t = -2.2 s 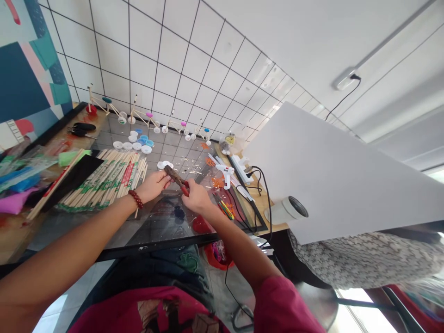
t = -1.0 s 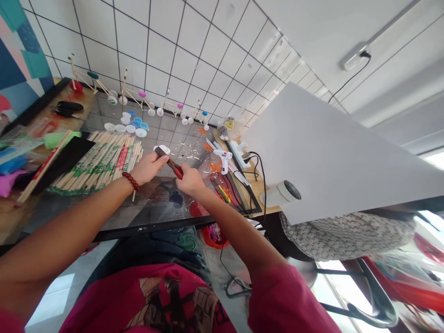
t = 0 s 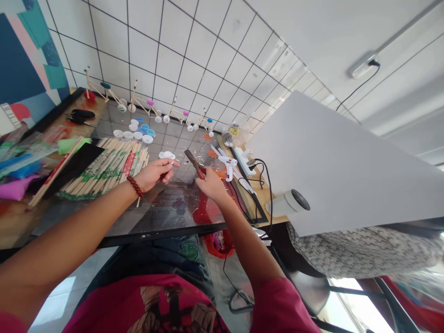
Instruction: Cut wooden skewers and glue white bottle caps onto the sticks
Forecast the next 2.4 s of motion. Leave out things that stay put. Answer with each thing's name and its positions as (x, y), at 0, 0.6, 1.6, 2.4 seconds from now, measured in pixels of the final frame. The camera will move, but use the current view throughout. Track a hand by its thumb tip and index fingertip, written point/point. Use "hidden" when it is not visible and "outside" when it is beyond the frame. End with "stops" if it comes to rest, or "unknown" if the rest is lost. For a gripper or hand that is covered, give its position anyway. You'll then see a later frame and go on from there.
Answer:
red-handled pliers: (197, 166) (201, 173) (205, 180) (205, 180)
short wooden stick piece: (170, 165) (169, 168) (172, 166) (177, 172)
right hand: (196, 179)/(200, 172) (197, 179)/(209, 177) (174, 168)/(172, 168) (179, 174)/(177, 176)

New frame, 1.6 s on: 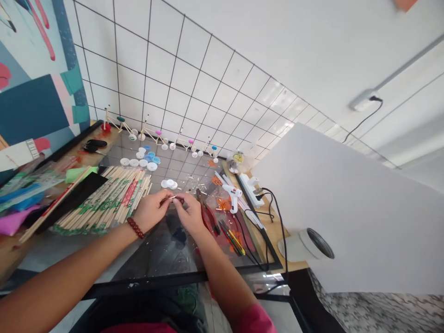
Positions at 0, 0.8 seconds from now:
right hand: (175, 200)/(173, 198) (180, 206)/(177, 207)

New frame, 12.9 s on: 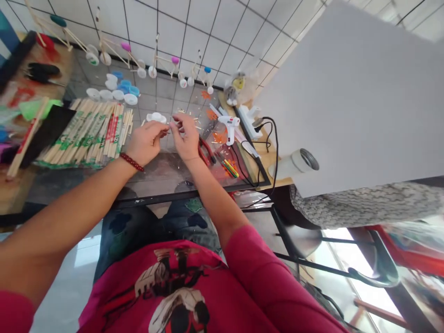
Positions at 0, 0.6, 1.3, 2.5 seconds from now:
short wooden stick piece: (169, 126) hidden hidden (158, 121)
left hand: (161, 131)/(170, 129) (161, 128)/(164, 127) (160, 127)/(163, 122) (163, 121)/(156, 116)
right hand: (173, 121)/(171, 118) (167, 127)/(159, 127) (161, 126)/(157, 114) (165, 128)/(162, 127)

